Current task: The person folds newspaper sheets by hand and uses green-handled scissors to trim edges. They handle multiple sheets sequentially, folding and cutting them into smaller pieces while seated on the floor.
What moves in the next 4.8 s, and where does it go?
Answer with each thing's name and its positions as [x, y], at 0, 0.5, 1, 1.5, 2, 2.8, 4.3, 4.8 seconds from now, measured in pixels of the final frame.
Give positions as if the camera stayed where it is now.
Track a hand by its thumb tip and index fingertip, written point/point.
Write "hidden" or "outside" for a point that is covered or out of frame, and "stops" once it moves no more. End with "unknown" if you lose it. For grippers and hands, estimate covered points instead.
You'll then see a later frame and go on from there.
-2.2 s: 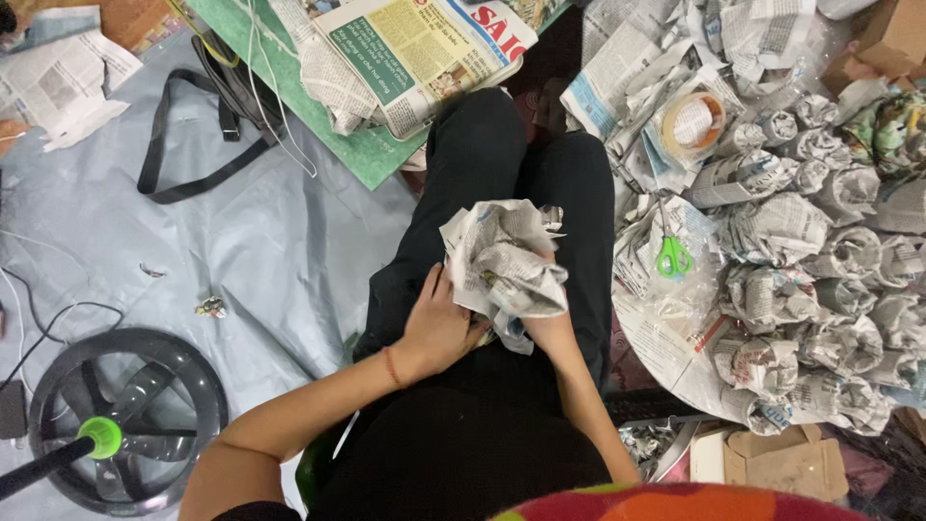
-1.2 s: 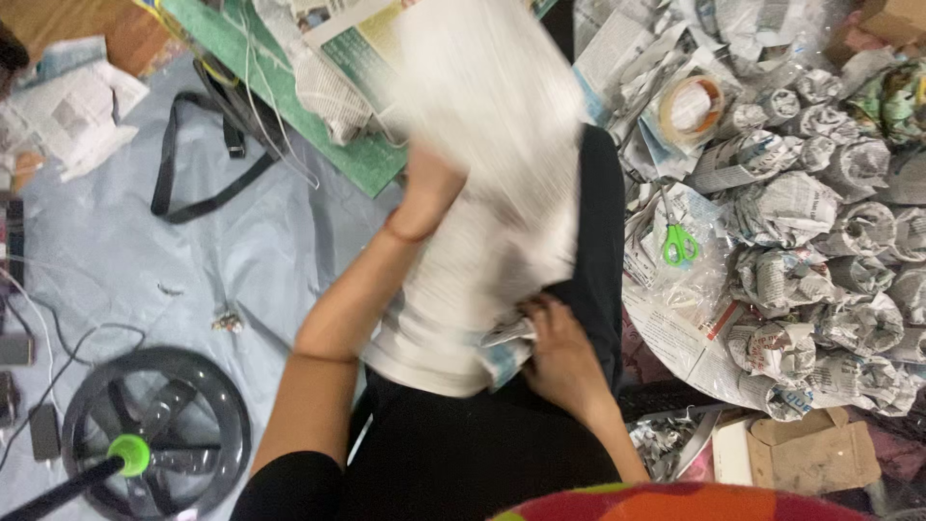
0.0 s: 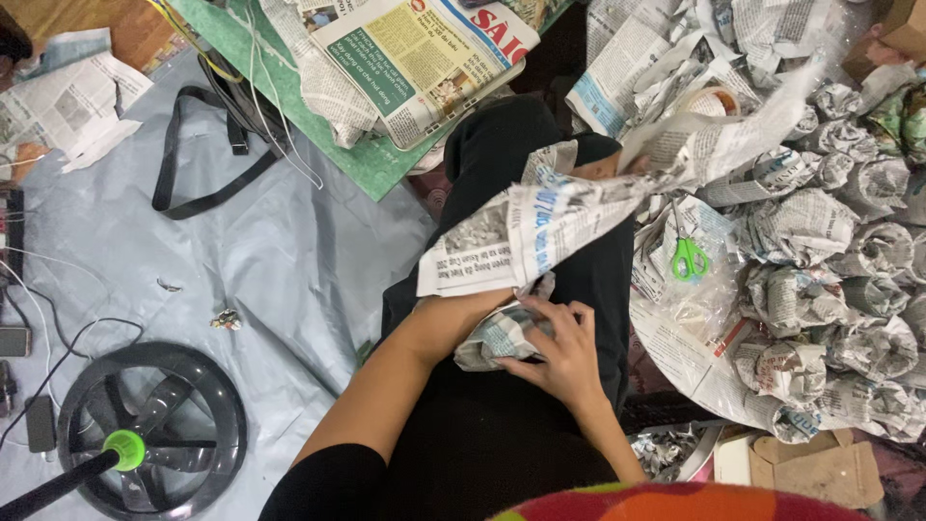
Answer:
large newspaper sheet with blue headline: [608, 203] [600, 208] [556, 201] [551, 204] [559, 168] [714, 193] [397, 127] [399, 122]
crumpled newspaper piece: [501, 336] [511, 331] [526, 324] [507, 311] stops
torn newspaper piece with bold headline: hidden hidden hidden hidden hidden [585, 280] [561, 117] [582, 115]
left hand: [475, 231]/[515, 218] [461, 253]/[494, 244] [507, 208]/[538, 197] [527, 155]/[555, 145] [512, 194]/[539, 182] [573, 149]/[597, 137] [424, 114]/[452, 91] [418, 111]/[445, 88]
right hand: [501, 360]/[529, 341] [445, 305]/[479, 267] [539, 315]/[563, 309] [622, 231]/[592, 233] [543, 329]/[559, 283] [501, 296]/[495, 290] [585, 173]/[598, 150] [538, 132]/[538, 128]

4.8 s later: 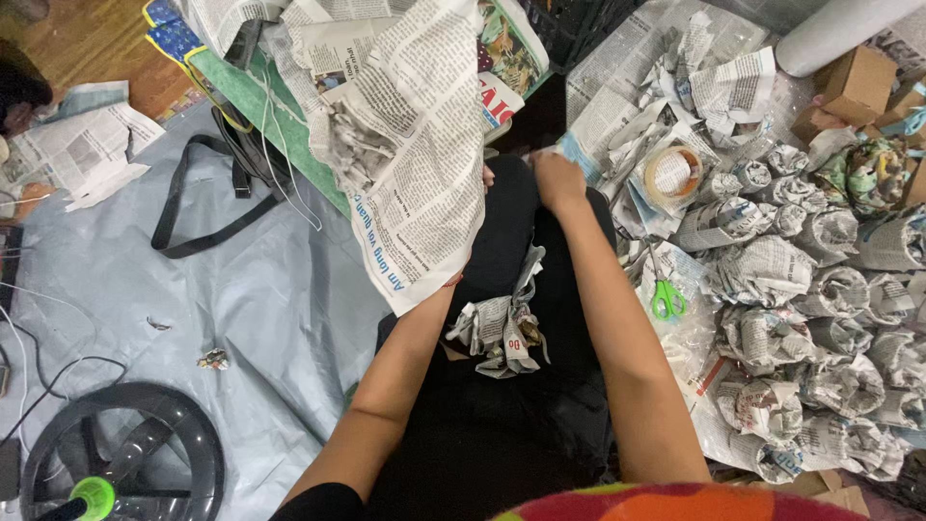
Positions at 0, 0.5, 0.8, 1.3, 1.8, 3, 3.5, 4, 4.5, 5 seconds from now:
large newspaper sheet with blue headline: [412, 159] [480, 162] [585, 280] [563, 316] [546, 355] [535, 339] [563, 317] [565, 333] [552, 300] [554, 307]
left hand: [431, 150]/[454, 128] [461, 173]/[478, 150] [578, 306]/[597, 254] [538, 275]/[547, 244] [477, 337]/[476, 289] [499, 343]/[493, 291] [488, 319]/[491, 281] [444, 325]/[472, 289] [446, 301]/[438, 270] [465, 343]/[481, 287]
right hand: [537, 166]/[537, 162] [554, 266]/[557, 247] [726, 337]/[750, 256] [591, 334]/[612, 333] [615, 346]/[612, 332] [619, 358]/[616, 335] [617, 356]/[634, 327] [647, 389]/[637, 385] [596, 381]/[616, 325] [597, 380]/[633, 321]

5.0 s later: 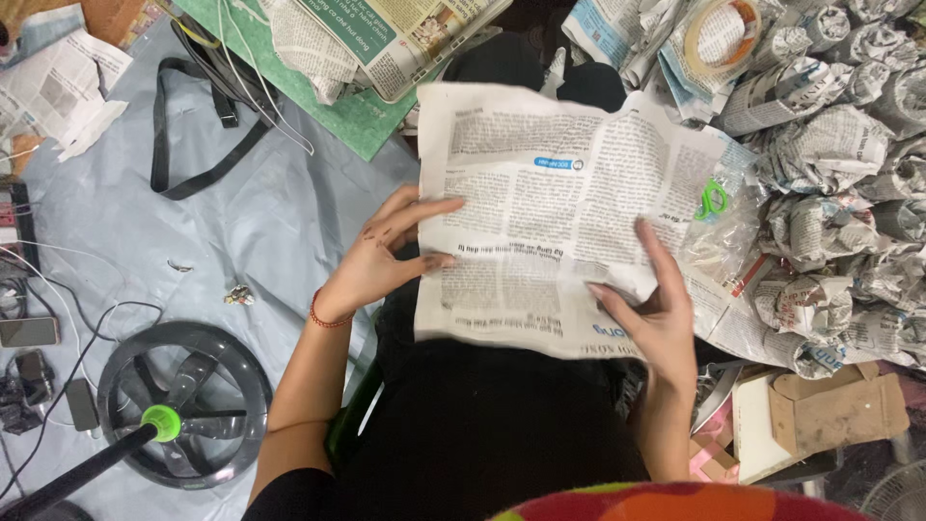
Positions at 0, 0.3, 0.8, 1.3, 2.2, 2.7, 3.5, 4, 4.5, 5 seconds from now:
large newspaper sheet with blue headline: [550, 220] [539, 210] [539, 280] [538, 281] [561, 268] [651, 223] [635, 261] [589, 306] [599, 269] [694, 184]
left hand: [452, 267]/[464, 204] [443, 260]/[462, 211] [437, 245]/[442, 234] [433, 228]/[455, 221] [566, 246]/[600, 157] [598, 212]/[598, 150] [578, 253]/[603, 219] [540, 240]/[563, 263] [583, 241]/[613, 211] [711, 134]/[735, 144]
right hand: [599, 295]/[640, 229] [606, 284]/[619, 252] [634, 287]/[669, 277] [638, 278]/[627, 273] [612, 297]/[639, 217] [719, 265]/[703, 207] [636, 304]/[656, 265] [664, 303]/[657, 313] [654, 302]/[664, 306] [708, 250]/[722, 221]

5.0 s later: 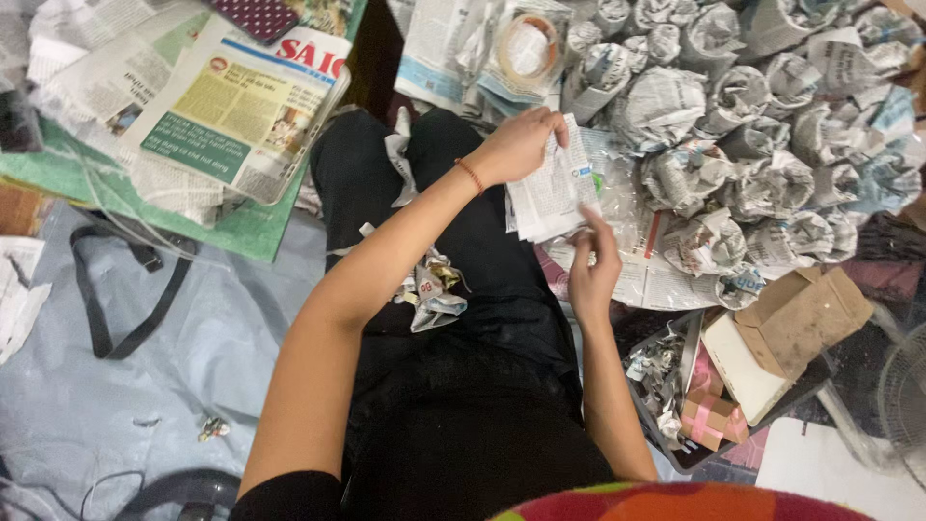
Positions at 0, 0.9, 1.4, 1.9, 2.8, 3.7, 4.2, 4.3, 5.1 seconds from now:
large newspaper sheet with blue headline: [551, 181] [559, 189] [572, 184] [537, 182] stops
green-handled scissors: [596, 181] [596, 206] [589, 204] [573, 216] stops
crumpled newspaper piece: [412, 279] [412, 279] [412, 279] [412, 279] [412, 287] [490, 246] [406, 205] [364, 185] [326, 211]
left hand: [541, 136]/[563, 138] [565, 151]/[564, 155] [561, 156]/[583, 155] [490, 171]/[507, 147] [381, 313]/[380, 226] [459, 288]/[416, 237] [381, 227]/[378, 211] [341, 210]/[337, 185] [292, 223]/[301, 199]
right hand: [581, 234]/[581, 205] [596, 226]/[607, 216] [597, 220]/[603, 214] [577, 216]/[584, 203] [432, 347]/[429, 261] [520, 226]/[529, 226] [425, 191]/[412, 163] [422, 190]/[419, 156] [461, 154]/[461, 142]

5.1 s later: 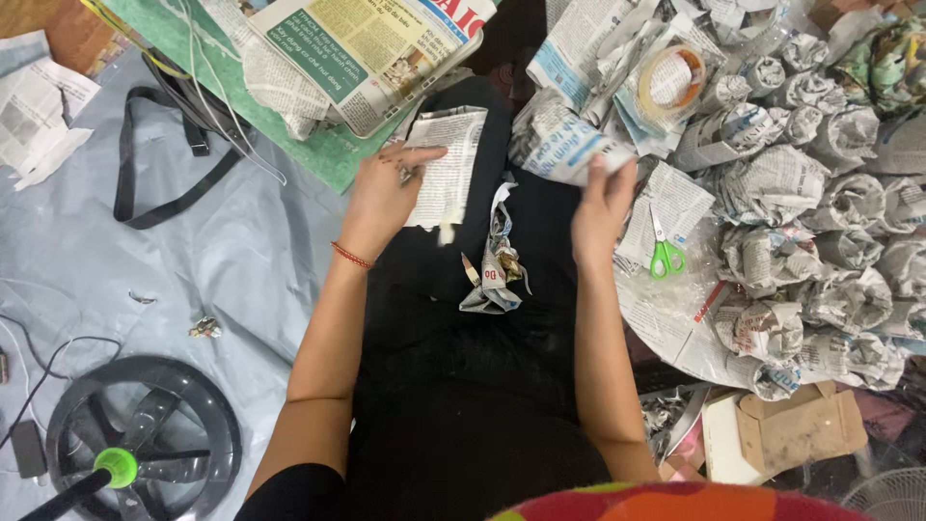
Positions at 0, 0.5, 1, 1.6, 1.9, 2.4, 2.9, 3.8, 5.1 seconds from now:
green-handled scissors: [664, 253] [664, 253] [664, 253] [664, 253] [664, 253] [679, 251] [696, 248] [721, 247] [721, 247]
crumpled newspaper piece: [446, 168] [537, 170] [550, 191] [552, 190] [575, 220] [620, 198] [661, 207] [675, 205] [690, 215]
torn newspaper piece with bold headline: [567, 142] [540, 223] [544, 255] [557, 267] [587, 294] [658, 255] [663, 263] [672, 277] [623, 320]
left hand: [422, 169]/[441, 149] [526, 242]/[532, 207] [534, 243]/[538, 224] [542, 223]/[539, 212] [561, 253]/[565, 236] [619, 205]/[609, 199] [632, 201]/[672, 178] [658, 192]/[670, 166] [617, 336]/[632, 247]
right hand: [601, 159]/[602, 147] [506, 289]/[516, 273] [567, 248]/[612, 214] [579, 282]/[584, 277] [604, 274]/[618, 257] [691, 257]/[707, 252] [671, 253]/[693, 242] [725, 256]/[746, 240] [632, 317]/[652, 321]

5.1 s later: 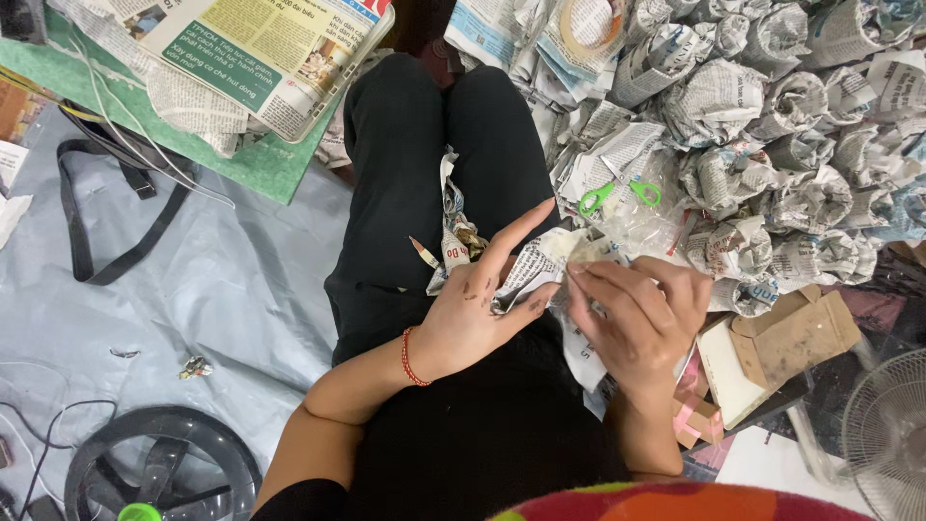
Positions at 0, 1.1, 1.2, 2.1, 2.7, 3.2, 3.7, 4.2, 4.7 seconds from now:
torn newspaper piece with bold headline: [557, 282] [536, 282] [535, 278] [525, 288] [527, 289] [530, 278] [536, 265] [547, 293] [552, 287]
left hand: [553, 300]/[545, 208] [546, 283]/[491, 182] [539, 270]/[499, 169] [533, 265]/[531, 242] [524, 280]/[528, 251] [524, 266]/[516, 256] [523, 274]/[518, 265] [514, 295]/[515, 285] [505, 252]/[522, 231]
right hand: [571, 276]/[586, 277] [602, 244]/[611, 238] [607, 241]/[613, 236] [577, 258]/[585, 224] [550, 262]/[576, 226] [540, 263]/[554, 243] [556, 247]/[571, 233] [583, 246]/[587, 227] [609, 252]/[617, 230]

